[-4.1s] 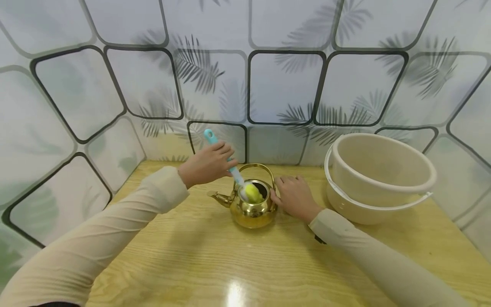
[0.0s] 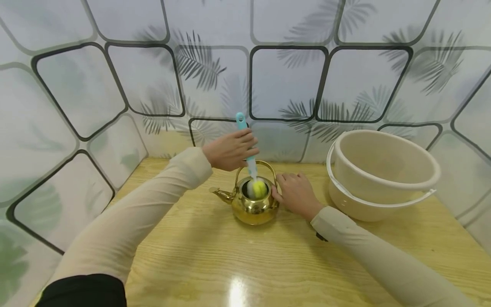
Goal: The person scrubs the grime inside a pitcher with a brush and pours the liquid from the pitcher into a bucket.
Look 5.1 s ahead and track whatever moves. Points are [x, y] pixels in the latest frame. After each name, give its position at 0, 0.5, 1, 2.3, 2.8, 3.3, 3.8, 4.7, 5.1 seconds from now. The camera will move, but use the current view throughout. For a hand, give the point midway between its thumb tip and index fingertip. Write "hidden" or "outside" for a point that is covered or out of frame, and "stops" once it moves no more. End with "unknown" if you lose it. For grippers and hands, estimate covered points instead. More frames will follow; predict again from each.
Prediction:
left hand: [252, 158] [255, 162] [258, 166] [254, 163] [248, 162] [247, 162] [253, 163] [255, 167] [254, 169]

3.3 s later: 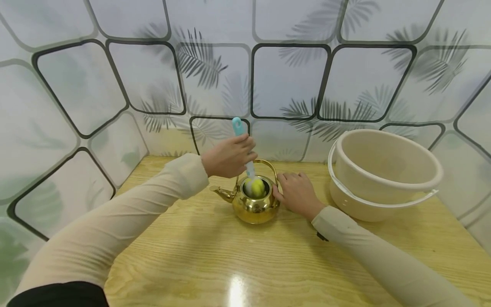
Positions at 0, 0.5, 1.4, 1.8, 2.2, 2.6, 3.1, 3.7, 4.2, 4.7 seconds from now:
blue-handled sponge brush: [249, 162] [253, 163] [255, 165] [253, 167] [252, 167] [250, 167] [250, 165] [242, 169] [244, 166] [245, 165]
left hand: [248, 161] [254, 162] [256, 166] [255, 168] [254, 169] [251, 167] [248, 162] [239, 170] [242, 167] [246, 166]

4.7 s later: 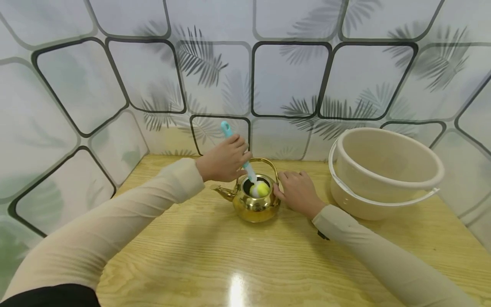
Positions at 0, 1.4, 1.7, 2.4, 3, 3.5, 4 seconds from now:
blue-handled sponge brush: [245, 164] [258, 165] [252, 166] [243, 166] [240, 167] [244, 166] [248, 166]

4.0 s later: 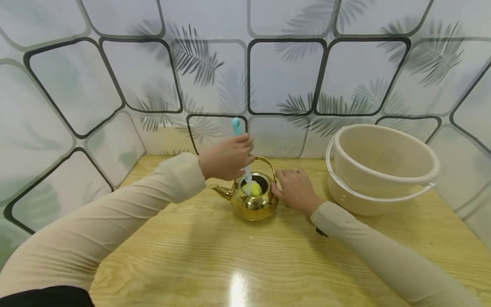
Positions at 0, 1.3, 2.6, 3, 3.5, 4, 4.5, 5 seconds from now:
blue-handled sponge brush: [245, 164] [247, 160] [239, 163] [242, 163] [242, 162] [243, 164] [243, 165] [236, 162]
left hand: [246, 165] [246, 160] [241, 167] [242, 165] [242, 160] [244, 160] [243, 165] [235, 163]

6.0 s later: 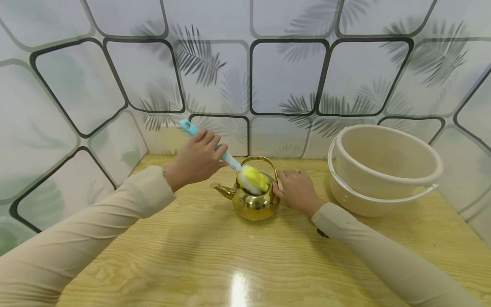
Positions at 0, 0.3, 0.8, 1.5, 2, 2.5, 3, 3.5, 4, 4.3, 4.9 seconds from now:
blue-handled sponge brush: [226, 157] [219, 157] [211, 160] [209, 165] [210, 163] [209, 161] [202, 161] [191, 161] [173, 158] [163, 158] [151, 159]
left hand: [223, 158] [215, 157] [208, 161] [206, 165] [207, 164] [206, 161] [197, 162] [186, 161] [167, 160] [159, 159] [149, 160]

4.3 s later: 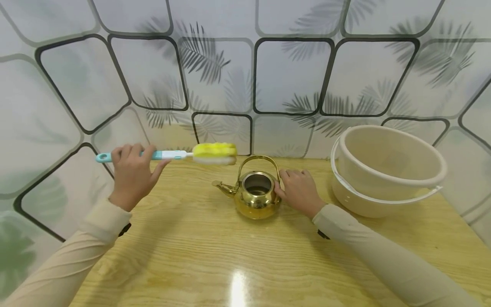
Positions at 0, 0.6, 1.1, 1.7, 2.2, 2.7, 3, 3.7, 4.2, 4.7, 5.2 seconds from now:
blue-handled sponge brush: [166, 155] [154, 156] [149, 166] [153, 173] [155, 186] [160, 199] [162, 201] [167, 203] stops
left hand: [162, 157] [152, 157] [146, 170] [147, 178] [148, 195] [153, 211] [156, 213] [162, 218] [164, 219] [183, 189] [213, 181]

